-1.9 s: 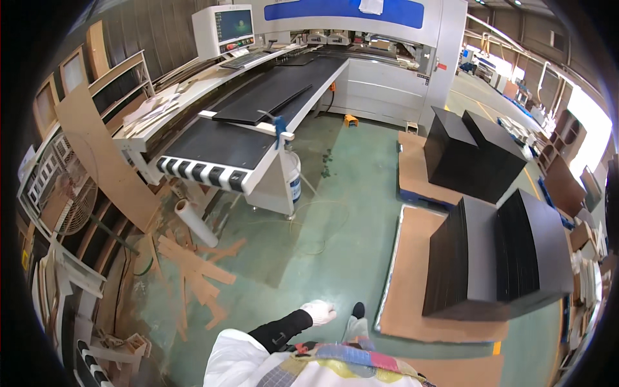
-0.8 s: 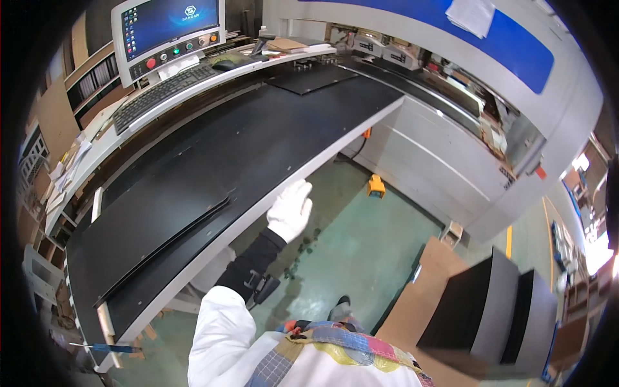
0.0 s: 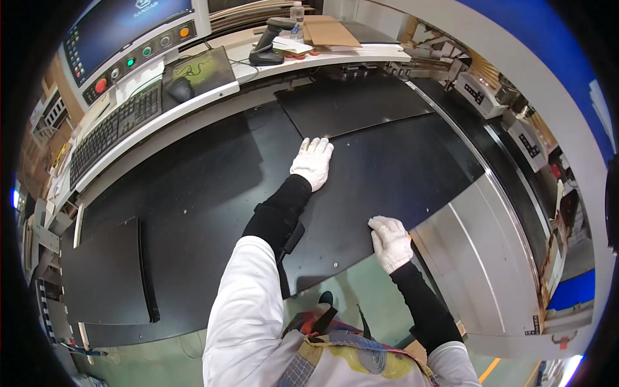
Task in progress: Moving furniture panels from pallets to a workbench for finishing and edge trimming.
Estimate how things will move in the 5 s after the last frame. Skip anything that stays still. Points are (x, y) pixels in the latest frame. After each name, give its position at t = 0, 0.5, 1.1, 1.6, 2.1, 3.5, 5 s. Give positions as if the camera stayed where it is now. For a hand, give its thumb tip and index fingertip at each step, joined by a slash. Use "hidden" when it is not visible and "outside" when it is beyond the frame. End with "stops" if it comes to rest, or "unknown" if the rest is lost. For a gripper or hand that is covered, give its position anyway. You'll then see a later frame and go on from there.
black panel with drilled holes: (350, 104) (354, 110) (299, 234) (256, 260) (128, 279) hidden hidden
left hand: (324, 160)/(329, 145) (329, 155)/(333, 152) (240, 318)/(225, 318) (194, 341)/(193, 342) (103, 308)/(100, 309) outside outside
right hand: (376, 233)/(373, 222) (377, 228)/(374, 219) (392, 194)/(393, 178) (368, 177)/(373, 172) (231, 223)/(250, 224) outside outside

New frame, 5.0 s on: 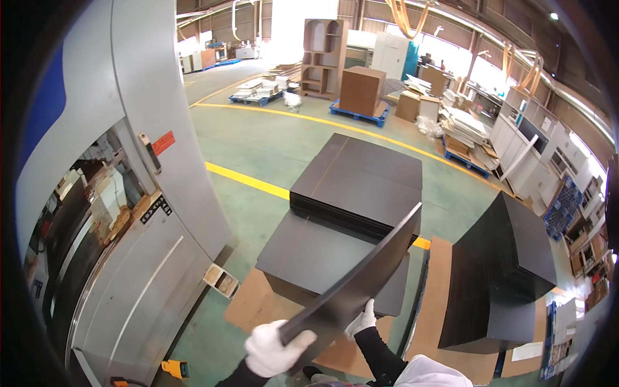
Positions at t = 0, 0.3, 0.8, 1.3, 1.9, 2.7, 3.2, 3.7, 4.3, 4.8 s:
plain black panel: (358, 279) (239, 321) outside hidden hidden hidden hidden hidden hidden hidden
left hand: (306, 337)/(292, 331) (165, 382)/(164, 373) unknown
right hand: (371, 299)/(349, 296) (323, 286)/(307, 284) (125, 361)/(124, 360) unknown

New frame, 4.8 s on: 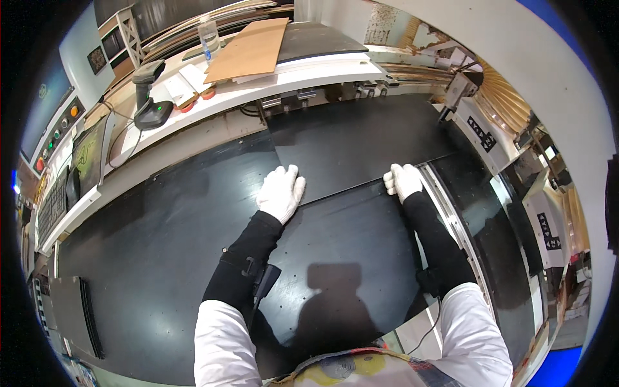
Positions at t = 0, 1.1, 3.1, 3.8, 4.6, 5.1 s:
left hand: (302, 182)/(294, 172) (311, 335)/(299, 316) unknown
right hand: (393, 165)/(390, 175) (394, 238)/(393, 220) unknown

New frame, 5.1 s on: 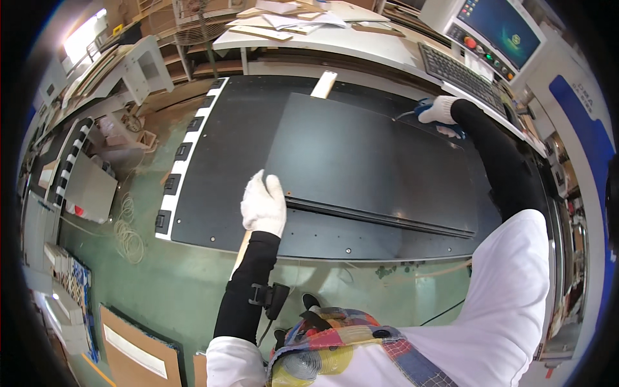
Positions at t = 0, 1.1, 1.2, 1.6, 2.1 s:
blue air blow gun: (424, 108) (456, 186) (455, 200) (484, 216) (486, 220)
right hand: (421, 119)/(438, 127) (456, 203)/(473, 210) (454, 215)/(476, 225) (481, 230)/(499, 242) (482, 233)/(491, 240)

